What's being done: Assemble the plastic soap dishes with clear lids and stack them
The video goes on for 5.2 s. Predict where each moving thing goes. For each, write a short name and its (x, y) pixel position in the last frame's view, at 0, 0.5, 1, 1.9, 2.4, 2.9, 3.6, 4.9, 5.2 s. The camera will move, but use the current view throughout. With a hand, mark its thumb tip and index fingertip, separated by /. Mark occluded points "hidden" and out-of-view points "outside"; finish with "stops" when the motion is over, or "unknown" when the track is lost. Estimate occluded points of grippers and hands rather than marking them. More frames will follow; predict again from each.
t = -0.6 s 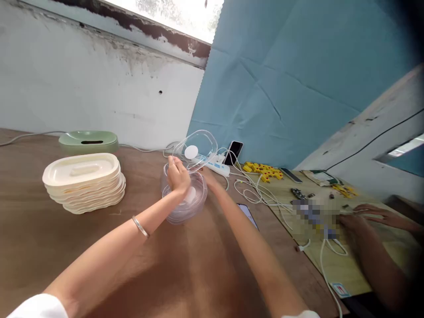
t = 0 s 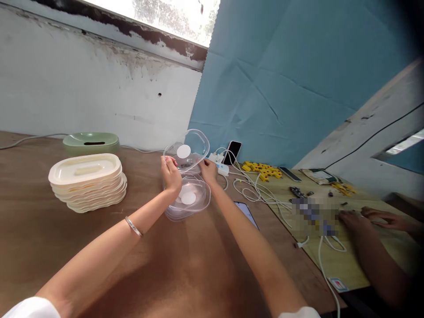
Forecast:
clear plastic lid with round sticker: (186, 151) (186, 152) (135, 214) (147, 276) (148, 275) (147, 276) (147, 277) (185, 253) (164, 262)
gray slotted soap dish base: hidden (251, 171) (157, 290) (147, 283) (148, 280) (147, 281) (147, 281) (178, 257) (162, 268)
cream soap dish tray: (85, 168) (85, 168) (85, 168) (85, 168) (85, 168) (85, 168) (85, 168) (145, 273) (153, 299)
left hand: (173, 152)/(172, 152) (168, 157)/(175, 157) (114, 223)/(119, 213) (129, 287)/(132, 246) (131, 307)/(134, 244) (127, 307)/(136, 250) (125, 312)/(132, 252) (118, 292)/(133, 293) (139, 312)/(147, 302)
right hand: (198, 158)/(197, 162) (257, 178)/(252, 181) (176, 265)/(174, 262) (158, 313)/(171, 254) (162, 308)/(175, 251) (165, 307)/(173, 248) (163, 307)/(173, 247) (181, 296)/(205, 245) (167, 307)/(186, 250)

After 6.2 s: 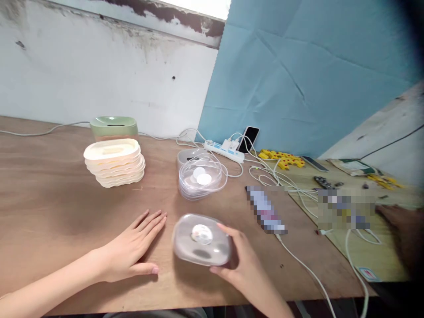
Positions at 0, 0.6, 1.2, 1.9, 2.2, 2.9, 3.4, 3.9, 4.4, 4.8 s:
clear plastic lid with round sticker: (201, 238) (254, 238) stops
gray slotted soap dish base: (201, 243) (252, 240) stops
clear plastic lid with round sticker: (203, 176) (203, 176) (202, 172) (232, 183) (234, 184) (236, 185) (220, 195) (181, 244) (177, 252) (175, 255)
gray slotted soap dish base: (189, 157) (189, 157) (189, 157) (189, 157) (187, 155) (169, 170) (160, 206) (174, 259) (176, 257) (174, 260)
left hand: (159, 270)/(169, 219) (159, 261)/(170, 225) (157, 265)/(171, 226) (179, 160)/(176, 154) (177, 155)/(174, 150) (169, 184)/(154, 170) (151, 223)/(144, 198) (143, 275)/(156, 224) (151, 272)/(154, 229) (154, 284)/(155, 230)
right hand: (217, 264)/(218, 227) (223, 190)/(226, 170) (217, 185)/(216, 186) (232, 214)/(228, 216) (236, 219)/(234, 223) (244, 223)/(245, 226) (248, 230)/(244, 224) (205, 219)/(199, 229) (178, 295)/(180, 231) (175, 305)/(178, 238)

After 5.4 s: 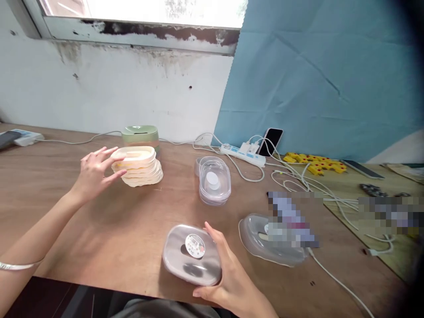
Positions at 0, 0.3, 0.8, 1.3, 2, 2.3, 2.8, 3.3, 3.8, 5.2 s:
clear plastic lid with round sticker: (192, 253) (192, 254) (209, 242) (193, 248) (191, 247) (191, 249) (289, 227) (285, 230) stops
gray slotted soap dish base: (191, 256) (191, 258) (206, 247) (192, 251) (189, 251) (190, 252) (286, 231) (282, 234) stops
cream soap dish tray: (133, 154) (135, 152) (181, 255) hidden hidden hidden hidden hidden hidden hidden
gray slotted soap dish base: (201, 165) (201, 165) (201, 165) (201, 165) (201, 165) (201, 165) (201, 165) (201, 165) (201, 165) (218, 133)
left hand: (122, 165)/(124, 157) (125, 161)/(128, 159) (166, 257)/(173, 262) (172, 261)/(168, 225) (173, 262)/(172, 229) (175, 270)/(172, 229) (171, 261)/(174, 231) (175, 266)/(178, 237) (178, 266)/(179, 237) (174, 266)/(175, 235)
right hand: (197, 293)/(204, 225) (198, 297)/(202, 226) (210, 277)/(229, 223) (197, 289)/(205, 227) (196, 285)/(200, 225) (195, 291)/(200, 228) (298, 258)/(302, 207) (331, 210)/(347, 171) (224, 160)/(216, 159) (230, 140)/(230, 138)

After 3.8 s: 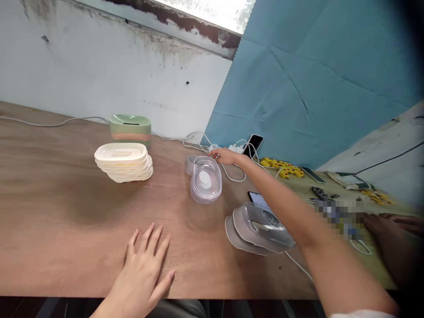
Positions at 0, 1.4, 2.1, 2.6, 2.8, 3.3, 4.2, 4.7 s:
gray slotted soap dish base: (194, 163) (220, 135) (180, 223) (198, 263) (191, 257) (180, 216) (177, 221) (185, 246)
gray slotted soap dish base: hidden (211, 141) (144, 244) (170, 193) (171, 176) (178, 161) (181, 163) (181, 163)
left hand: (171, 265)/(173, 237) (167, 265)/(169, 235) (153, 249)/(151, 236) (176, 187)/(173, 191) (177, 172)/(178, 174) (181, 159)/(181, 160) (160, 239)/(172, 196) (172, 238)/(170, 183)
right hand: (216, 161)/(208, 159) (228, 144)/(226, 141) (197, 250)/(189, 245) (223, 289)/(209, 277) (208, 280)/(199, 271) (181, 232)/(188, 201) (205, 190)/(199, 179) (229, 194)/(219, 192)

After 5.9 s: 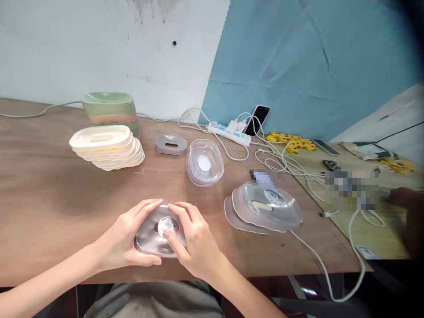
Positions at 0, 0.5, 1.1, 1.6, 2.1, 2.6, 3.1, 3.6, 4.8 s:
gray slotted soap dish base: (161, 234) (158, 233) (160, 239) (165, 242) (167, 252) (167, 254) (165, 279) (163, 273) (162, 270)
clear plastic lid with round sticker: (162, 230) (160, 229) (163, 235) (168, 238) (169, 247) (169, 246) (167, 257) (166, 252) (166, 250)
left hand: (162, 256)/(164, 203) (158, 260)/(155, 199) (158, 267)/(159, 202) (164, 271)/(164, 207) (159, 289)/(168, 214) (162, 290)/(163, 221) (163, 290)/(168, 236) (158, 296)/(167, 237) (160, 286)/(167, 235)
right hand: (169, 230)/(168, 208) (172, 224)/(168, 206) (173, 229)/(169, 207) (179, 236)/(173, 214) (161, 296)/(173, 231) (169, 285)/(174, 237) (172, 284)/(174, 234) (175, 282)/(173, 236) (176, 286)/(173, 240)

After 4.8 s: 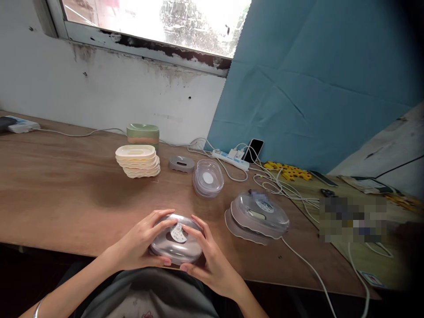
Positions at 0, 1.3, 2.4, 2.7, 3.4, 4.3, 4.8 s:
gray slotted soap dish base: (176, 242) (176, 242) (176, 241) (175, 241) (215, 218) (184, 232) (180, 236)
clear plastic lid with round sticker: (176, 238) (177, 237) (177, 238) (176, 237) (220, 216) (185, 228) (181, 232)
cream soap dish tray: (135, 151) (135, 151) (135, 151) (140, 150) (157, 198) hidden hidden
left hand: (172, 261)/(179, 221) (171, 263)/(179, 222) (145, 156)/(146, 148) (143, 155)/(139, 155) (156, 207)/(155, 212) (167, 239)/(177, 203) (161, 238)/(172, 212)
right hand: (183, 268)/(183, 228) (183, 267)/(182, 227) (183, 267)/(181, 229) (183, 269)/(181, 229) (234, 243)/(232, 212) (184, 260)/(196, 216) (185, 272)/(191, 222)

